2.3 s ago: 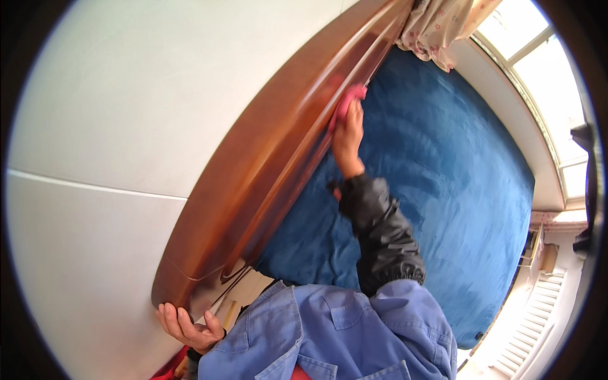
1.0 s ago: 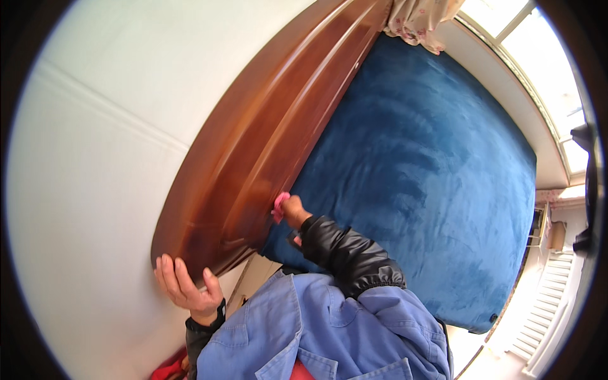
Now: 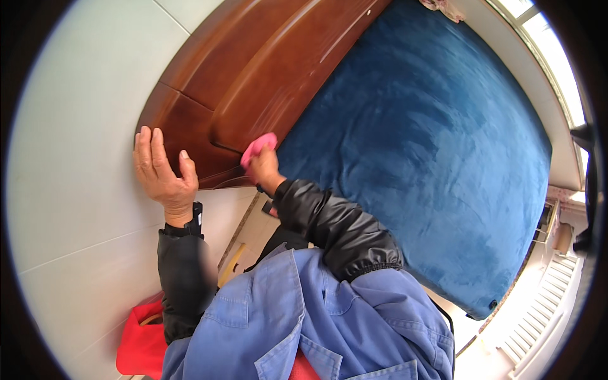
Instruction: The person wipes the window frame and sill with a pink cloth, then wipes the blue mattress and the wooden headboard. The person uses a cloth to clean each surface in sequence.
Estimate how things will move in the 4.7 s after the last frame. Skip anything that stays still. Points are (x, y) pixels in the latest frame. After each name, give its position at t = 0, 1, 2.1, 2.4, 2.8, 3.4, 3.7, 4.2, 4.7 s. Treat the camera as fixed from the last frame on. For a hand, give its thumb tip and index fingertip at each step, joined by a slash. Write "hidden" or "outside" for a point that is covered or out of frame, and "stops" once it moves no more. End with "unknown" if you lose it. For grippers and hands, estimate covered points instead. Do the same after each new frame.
pink cloth: (258, 149) (239, 10) outside outside (309, 58) (349, 122) (373, 164) (375, 186) (386, 194)
left hand: (177, 149)/(158, 128) (176, 152)/(160, 132) (256, 56)/(229, 15) (253, 52)/(228, 16) (246, 49)/(222, 13) (257, 38)/outside (269, 16)/outside outside (275, 1)/outside
right hand: (254, 151)/(260, 146) (270, 40)/(250, 15) outside (319, 9)/outside (308, 81)/(314, 52) (354, 130)/(351, 116) (374, 168)/(373, 154) (377, 196)/(378, 178) (386, 202)/(391, 187)

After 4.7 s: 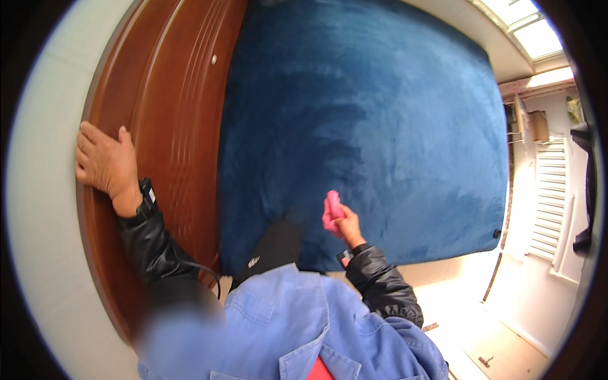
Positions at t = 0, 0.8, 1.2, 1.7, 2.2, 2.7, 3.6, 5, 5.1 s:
pink cloth: (333, 213) (310, 174) (253, 84) (111, 8) outside outside outside outside outside
left hand: (116, 130)/(85, 123) (107, 121)/(73, 114) (109, 122)/(69, 113) (100, 136)/(65, 124) (106, 102)/(67, 93) (115, 92)/(84, 83) (137, 15)/(103, 23) (131, 15)/(99, 15) (131, 16)/(99, 15)
right hand: (336, 221)/(334, 203) (314, 191)/(311, 166) (272, 107)/(254, 77) (127, 1)/(118, 4) outside outside outside outside outside

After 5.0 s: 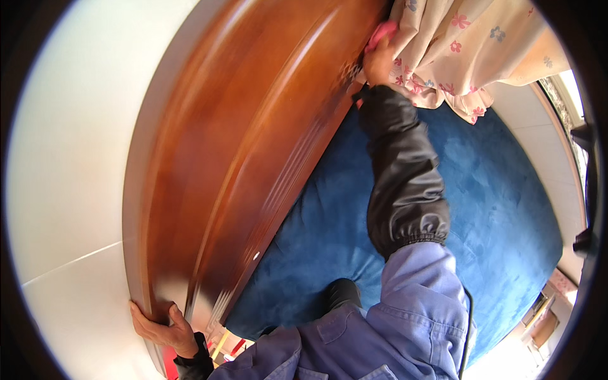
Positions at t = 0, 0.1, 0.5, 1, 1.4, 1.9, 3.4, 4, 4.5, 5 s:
pink cloth: (381, 35) (369, 73) (332, 146) (316, 173) (350, 105) (267, 242) (304, 271) (366, 250) (367, 249) (367, 245)
left hand: (169, 305)/(132, 304) (169, 304)/(132, 303) (170, 303)/(132, 302) (170, 303)/(131, 302) (171, 301)/(132, 301) (170, 299)/(131, 300) (240, 298)/(215, 292) (315, 252)/(299, 222) stops
right hand: (368, 49)/(378, 39) (354, 85)/(364, 79) (330, 146)/(331, 144) (310, 177)/(311, 178) (347, 124)/(353, 104) (278, 243)/(267, 233) (313, 272)/(303, 267) (378, 240)/(373, 242) stops

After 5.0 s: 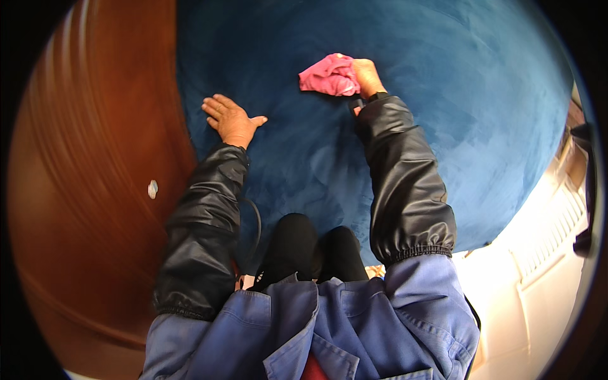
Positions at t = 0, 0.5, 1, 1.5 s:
pink cloth: (330, 76) (331, 68) (324, 167) (331, 187)
left hand: (263, 121)/(216, 96) (278, 163)/(235, 143) (282, 154)/(236, 134) (281, 148)/(236, 128)
right hand: (339, 57)/(337, 65) (340, 48)/(336, 53) (332, 151)/(328, 153) (335, 180)/(332, 175)

